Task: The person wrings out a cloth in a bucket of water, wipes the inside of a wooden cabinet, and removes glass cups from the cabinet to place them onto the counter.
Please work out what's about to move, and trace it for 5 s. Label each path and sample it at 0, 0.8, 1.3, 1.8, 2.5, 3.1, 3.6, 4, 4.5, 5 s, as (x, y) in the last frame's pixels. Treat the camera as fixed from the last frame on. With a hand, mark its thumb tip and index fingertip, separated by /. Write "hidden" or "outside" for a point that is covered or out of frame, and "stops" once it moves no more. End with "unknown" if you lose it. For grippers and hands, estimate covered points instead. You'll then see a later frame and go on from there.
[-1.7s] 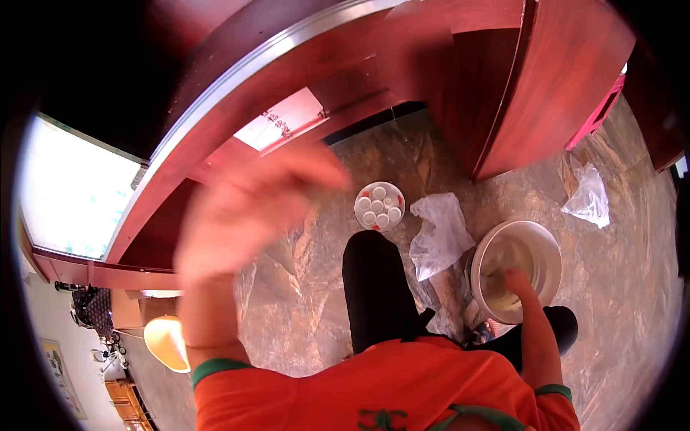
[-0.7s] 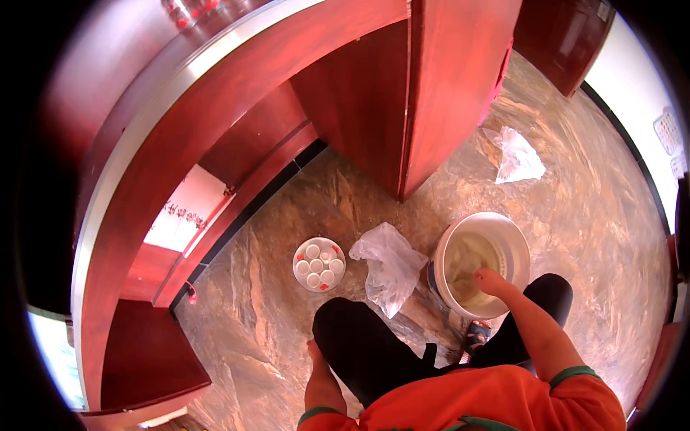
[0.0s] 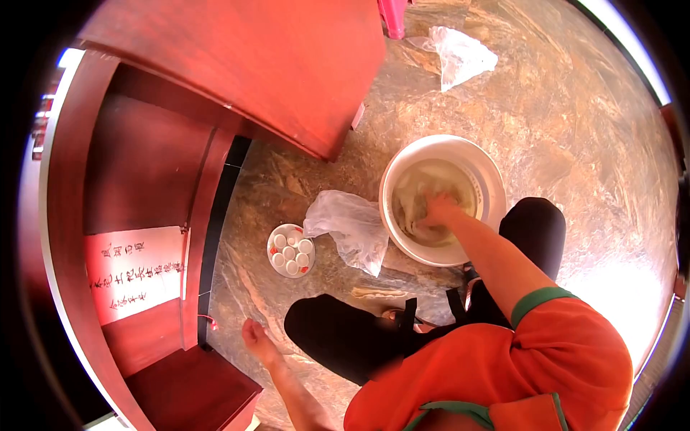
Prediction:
off-white cleaning cloth: (423, 207) (440, 203) (447, 201) (459, 199) (460, 198) (460, 198) hidden hidden hidden hidden
left hand: (255, 324)/(251, 319) (421, 182)/(438, 184) (435, 176)/(440, 175) (476, 216)/(477, 190) (453, 166)/(444, 171) (406, 178)/(419, 171) unknown
right hand: (426, 221)/(432, 195) (453, 202)/(429, 191) (447, 164)/(424, 174) (458, 158)/(431, 161) (450, 172)/(429, 180) (477, 151)/(437, 166) unknown

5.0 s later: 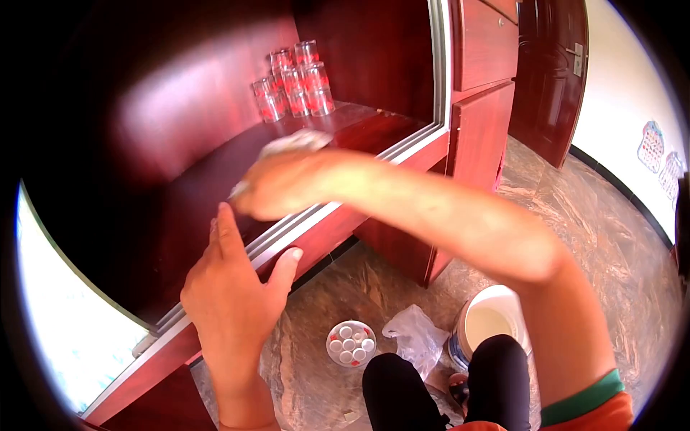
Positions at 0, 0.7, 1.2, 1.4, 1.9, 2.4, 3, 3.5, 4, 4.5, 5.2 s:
off-white cleaning cloth: (289, 151) (318, 151) (372, 113) (404, 93) (380, 101) (346, 104) (336, 118) (241, 169) (303, 104) (177, 223) (162, 197)
left hand: (283, 254)/(223, 211) (247, 209)/(208, 185) (375, 140)/(393, 132) (416, 119)/(431, 117) (393, 112)/(399, 110) (370, 109)/(366, 110) (317, 103)/(304, 102) (264, 161)/(248, 165) (290, 126)/(285, 119) (190, 187)/(188, 189) (279, 67)/(289, 93)
right hand: (247, 196)/(270, 199) (333, 95)/(340, 85) (452, 64)/(430, 49) (459, 67)/(440, 54) (455, 72)/(437, 63) (449, 74)/(434, 62) (444, 74)/(435, 65) (447, 73)/(431, 62) (447, 73)/(437, 65) (443, 73)/(433, 64) (440, 76)/(436, 66)

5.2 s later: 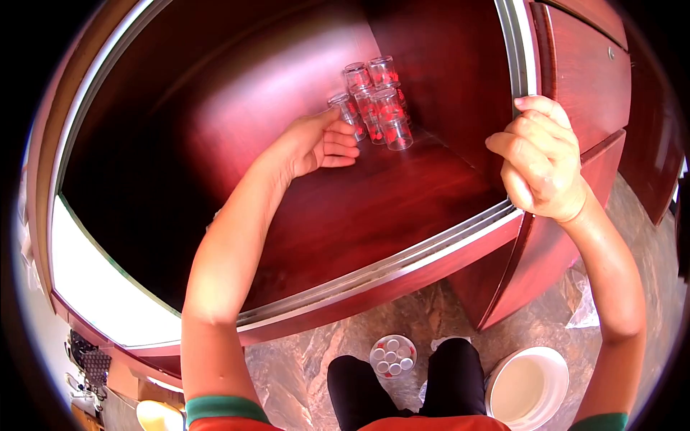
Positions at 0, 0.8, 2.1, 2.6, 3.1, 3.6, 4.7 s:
stack of red-patterned glasses: (392, 119) (393, 113) (307, 170) (320, 180) (307, 194) (379, 102) (409, 108)
stack of red-patterned glasses: (371, 116) (371, 116) (371, 116) (371, 116) hidden hidden (298, 155)
left hand: (336, 105)/(350, 133) (410, 116)/(364, 90) (287, 143)/(297, 150) (287, 150)/(314, 160) (297, 163)/(323, 181) (331, 146)/(330, 170) (311, 144)/(307, 146)
right hand: (512, 156)/(504, 145) (510, 158)/(505, 146) (508, 154)/(499, 142) (370, 198)/(334, 124) (317, 222)/(291, 166) (363, 121)/(389, 79) (384, 103)/(413, 83)

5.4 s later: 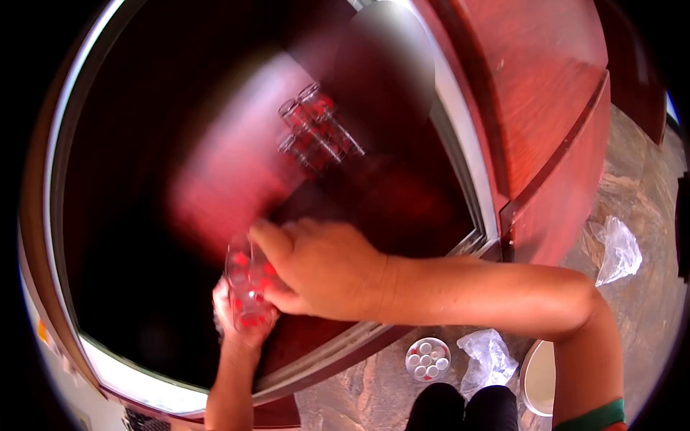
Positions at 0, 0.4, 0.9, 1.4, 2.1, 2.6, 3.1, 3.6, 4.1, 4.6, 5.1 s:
stack of red-patterned glasses: (250, 264) (248, 257) outside hidden hidden hidden hidden hidden hidden hidden hidden
stack of red-patterned glasses: (250, 309) (241, 304) (175, 378) hidden hidden hidden hidden hidden hidden hidden hidden
left hand: (224, 276)/(251, 253) (227, 283)/(258, 260) (189, 347)/(235, 365) unknown
right hand: (279, 285)/(275, 243) (276, 282)/(262, 212) outside/(102, 363) unknown

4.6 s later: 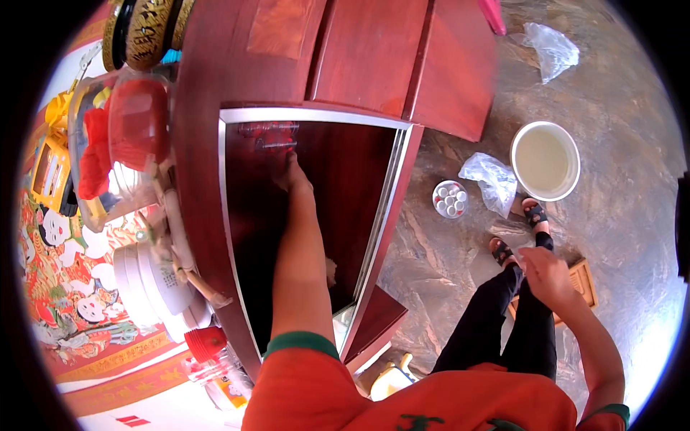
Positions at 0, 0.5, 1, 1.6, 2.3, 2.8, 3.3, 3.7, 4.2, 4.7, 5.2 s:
tall stack of red-patterned glasses: hidden (264, 124) (266, 129) (276, 126) (327, 186) (330, 204) (326, 186) (330, 175) (341, 174) (346, 201) (389, 369)
stack of red-patterned glasses: (276, 141) (276, 141) (276, 141) (276, 141) (276, 141) (276, 141) (276, 141) (276, 141) (275, 148) (303, 208) (326, 384)
left hand: (294, 149)/(280, 154) (277, 106)/(262, 129) (275, 98)/(264, 119) (289, 117)/(272, 125) (310, 188)/(332, 175) (321, 192)/(345, 190) (316, 177)/(352, 182) (283, 151)/(274, 159) (284, 139)/(266, 146) (314, 203)/(305, 204) (362, 389)/(333, 356)
right hand: (531, 261)/(525, 252) (513, 247)/(508, 239) (516, 234)/(510, 228) (398, 189)/(383, 178) (351, 204)/(330, 156) (351, 215)/(325, 186) (350, 191)/(332, 165) (348, 187)/(339, 157) (359, 187)/(349, 155) (360, 219)/(348, 176) (404, 402)/(375, 339)

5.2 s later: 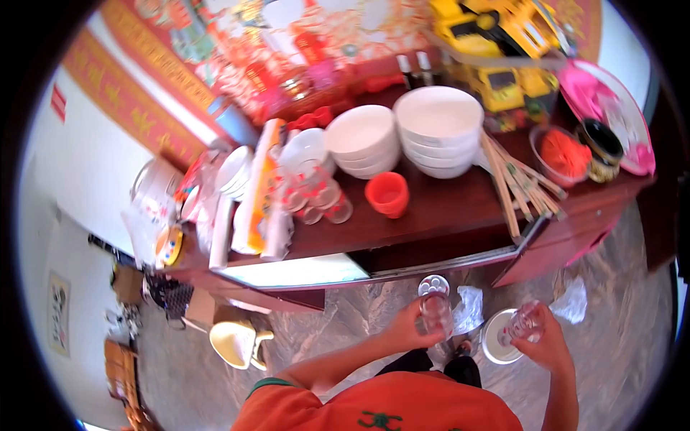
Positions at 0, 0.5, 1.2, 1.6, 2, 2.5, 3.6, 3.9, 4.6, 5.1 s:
tall stack of red-patterned glasses: (525, 323) (497, 107) (382, 75) (389, 88) (393, 89) (389, 87) hidden hidden hidden hidden
stack of red-patterned glasses: (434, 315) (102, 182) (290, 74) (313, 81) (320, 83) (312, 77) hidden hidden hidden hidden
short stack of red-patterned glasses: (493, 184) (493, 184) (493, 184) (493, 184) (493, 184) (493, 184) (493, 184) (493, 184) (475, 243) (474, 242)
left hand: (441, 335)/(437, 302) (224, 206)/(214, 162) (345, 97)/(339, 85) (359, 108)/(353, 91) (363, 112)/(359, 93) (348, 110)/(349, 92) (471, 267)/(473, 257) (485, 188)/(470, 171) (487, 251)/(491, 238) (481, 161)/(452, 151)
right hand: (512, 343)/(526, 310) (488, 144)/(473, 67) (376, 83)/(383, 70) (387, 94)/(388, 79) (394, 100)/(392, 83) (389, 96)/(394, 93) (565, 349)/(565, 342) (492, 373)/(493, 368) (486, 258)/(507, 239) (479, 251)/(495, 239)

